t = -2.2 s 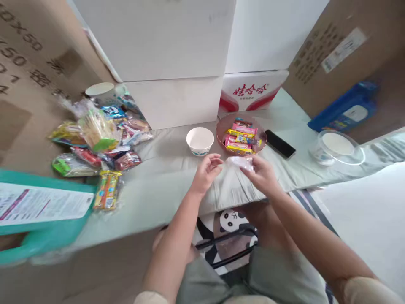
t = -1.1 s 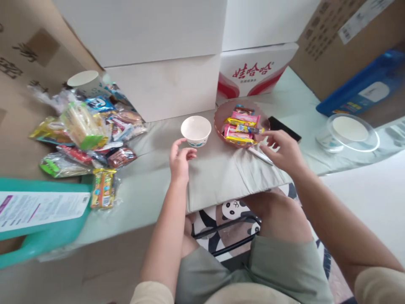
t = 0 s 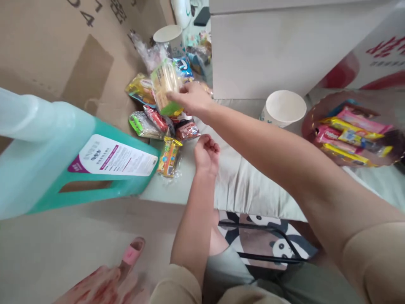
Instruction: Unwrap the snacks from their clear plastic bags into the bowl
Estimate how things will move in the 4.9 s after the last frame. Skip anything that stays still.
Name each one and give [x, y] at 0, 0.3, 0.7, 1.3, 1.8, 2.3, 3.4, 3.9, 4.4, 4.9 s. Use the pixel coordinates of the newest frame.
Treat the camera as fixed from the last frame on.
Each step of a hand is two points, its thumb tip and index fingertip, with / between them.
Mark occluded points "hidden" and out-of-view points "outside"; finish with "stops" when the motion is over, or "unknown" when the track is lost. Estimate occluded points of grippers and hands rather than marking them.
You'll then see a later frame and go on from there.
green-edged cracker packets: [168, 86] [186, 86] [263, 135] [258, 137] [268, 149] [258, 150] [260, 153] [268, 167] [274, 173] [273, 167]
clear plastic cracker wrapper: [168, 84] [186, 83] [263, 135] [259, 138] [270, 149] [260, 151] [263, 153] [269, 166] [272, 169] [275, 166]
white utility knife: [360, 177] [360, 177] [360, 177] [355, 189] [303, 171] [311, 170] [324, 172] [363, 190] stops
left hand: [209, 137]/[205, 139] [205, 142]/[203, 146] [277, 151]/[263, 134] [271, 142]/[245, 116] [274, 150]/[275, 146] [259, 157]/[262, 145] [265, 157]/[249, 146] [244, 155]/[245, 144] [248, 150]/[245, 147] [240, 151]/[241, 139]
right hand: [167, 88]/[181, 101] [187, 92]/[192, 98] [266, 170]/[267, 154] [352, 194]/[348, 190] [298, 161]/[288, 162] [303, 165]/[293, 164] [313, 174]/[304, 174] [300, 176]/[295, 159] [309, 170]/[297, 169] [328, 173]/[313, 169]

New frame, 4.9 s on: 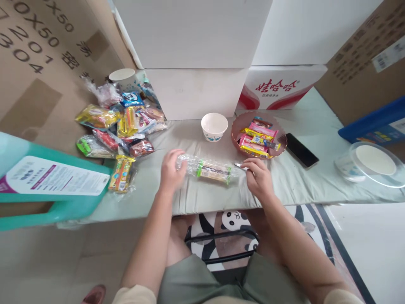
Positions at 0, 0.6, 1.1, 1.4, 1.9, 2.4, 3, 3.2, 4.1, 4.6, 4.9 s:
green-edged cracker packets: [214, 172] [212, 173] [211, 175] [210, 175] [210, 175] [209, 169] [211, 160] [214, 156] [258, 141] [262, 143] [262, 143]
clear plastic cracker wrapper: [211, 171] [212, 172] [211, 177] [206, 181] [203, 188] [194, 176] [201, 177] [203, 170] [211, 169] [205, 168] [218, 172]
left hand: [184, 162]/[184, 153] [196, 168]/[200, 169] [195, 180]/[197, 185] [194, 187]/[199, 176] [186, 176]/[178, 175] [190, 166]/[188, 168] [182, 164]/[180, 166] [183, 164]/[183, 164] [190, 160]/[186, 161] [184, 163]/[183, 166] [195, 183]/[191, 160]
right hand: [245, 170]/[237, 168] [229, 174]/[225, 173] [234, 186]/[228, 188] [230, 198]/[220, 202] [225, 181]/[220, 166] [211, 182]/[204, 159] [214, 164]/[212, 160] [220, 160]/[221, 162] [263, 144]/[258, 132] [228, 198]/[227, 193] [249, 179]/[248, 185]

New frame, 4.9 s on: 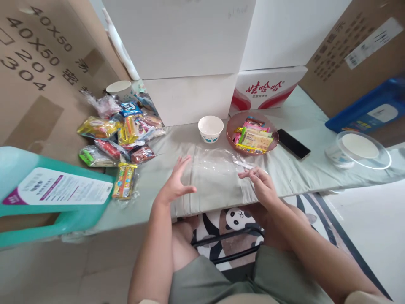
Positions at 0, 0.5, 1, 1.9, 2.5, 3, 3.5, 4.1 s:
clear plastic cracker wrapper: [218, 169] [218, 177] [206, 180] [208, 174] [226, 182] [215, 178] [215, 172] [221, 177]
left hand: [198, 182]/[192, 160] [187, 166]/[187, 172] [176, 177]/[178, 176] [184, 162]/[194, 156] [216, 173]/[216, 169] [202, 172]/[195, 168] [213, 175]/[211, 170] [204, 170]/[207, 173]
right hand: [248, 173]/[247, 179] [248, 173]/[248, 170] [238, 176]/[238, 162] [216, 174]/[221, 173] [233, 170]/[231, 175] [238, 169]/[233, 160] [223, 168]/[222, 162] [236, 169]/[231, 174]

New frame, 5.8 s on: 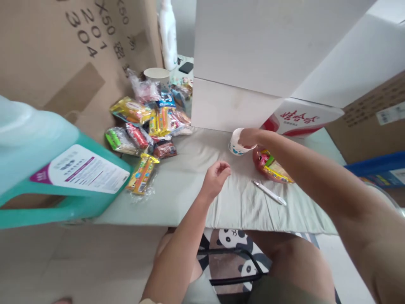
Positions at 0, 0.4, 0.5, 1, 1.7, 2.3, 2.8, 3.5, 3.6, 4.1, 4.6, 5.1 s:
yellow-orange snack bars: [161, 122] [161, 122] [160, 123] [225, 147] [238, 182] [239, 180] [239, 176] [233, 175] [232, 175] [236, 191] [233, 191] [232, 191]
clear plastic snack bar wrapper: [161, 122] [161, 122] [160, 123] [225, 147] [239, 180] [239, 180] [239, 176] [233, 175] [232, 175] [234, 188] [238, 192] [232, 185]
white utility knife: [270, 193] [270, 193] [270, 193] [270, 193] [270, 193] [264, 189] [250, 184] [266, 210] [272, 201] [287, 197] stops
left hand: [230, 168]/[228, 168] [208, 161]/[207, 167] [208, 162]/[206, 168] [203, 157]/[204, 158] [250, 185]/[234, 157] [245, 178]/[241, 176] [241, 175]/[237, 169] unknown

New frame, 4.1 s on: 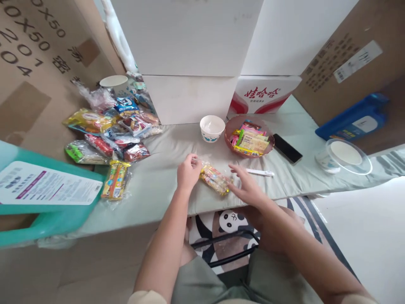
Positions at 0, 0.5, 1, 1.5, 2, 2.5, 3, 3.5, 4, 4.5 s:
yellow-orange snack bars: [215, 179] [211, 180] [209, 179] [211, 178] [207, 185] [210, 181] [246, 157] [241, 108] [232, 119] [236, 116]
clear plastic snack bar wrapper: [213, 177] [215, 179] [207, 175] [210, 175] [207, 175] [204, 186] [215, 175] [221, 174] stops
left hand: [199, 163]/[199, 160] [183, 175]/[180, 166] [191, 159]/[192, 161] [206, 186]/[204, 182] [191, 179]/[187, 181] [199, 174]/[198, 176] [196, 161]/[195, 162] [199, 157]/[196, 162] stops
right hand: [232, 181]/[228, 167] [255, 177]/[254, 174] [225, 185]/[218, 183] [233, 188]/[236, 194] [214, 191]/[200, 176] [215, 190]/[204, 173] [237, 167]/[243, 146] [233, 113]/[239, 103] [229, 118]/[229, 104] [232, 119]/[232, 107]

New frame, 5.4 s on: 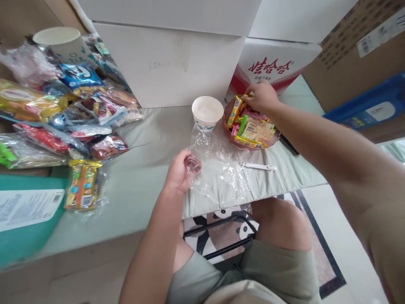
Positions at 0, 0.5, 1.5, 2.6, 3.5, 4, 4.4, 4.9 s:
clear plastic snack bar wrapper: [219, 171] [206, 172] [218, 179] [205, 184] [215, 171] [218, 179] [215, 182] [219, 171]
left hand: [191, 152]/[187, 158] [176, 159]/[176, 163] [183, 187]/[179, 189] [186, 188]/[180, 184] [208, 175]/[209, 168] [202, 176]/[208, 178] [199, 173]/[203, 175] [210, 168]/[211, 165]
right hand: [241, 98]/[245, 97] [230, 217]/[219, 199] [259, 168]/[255, 170] [225, 187]/[217, 175] [220, 178]/[221, 172] unknown

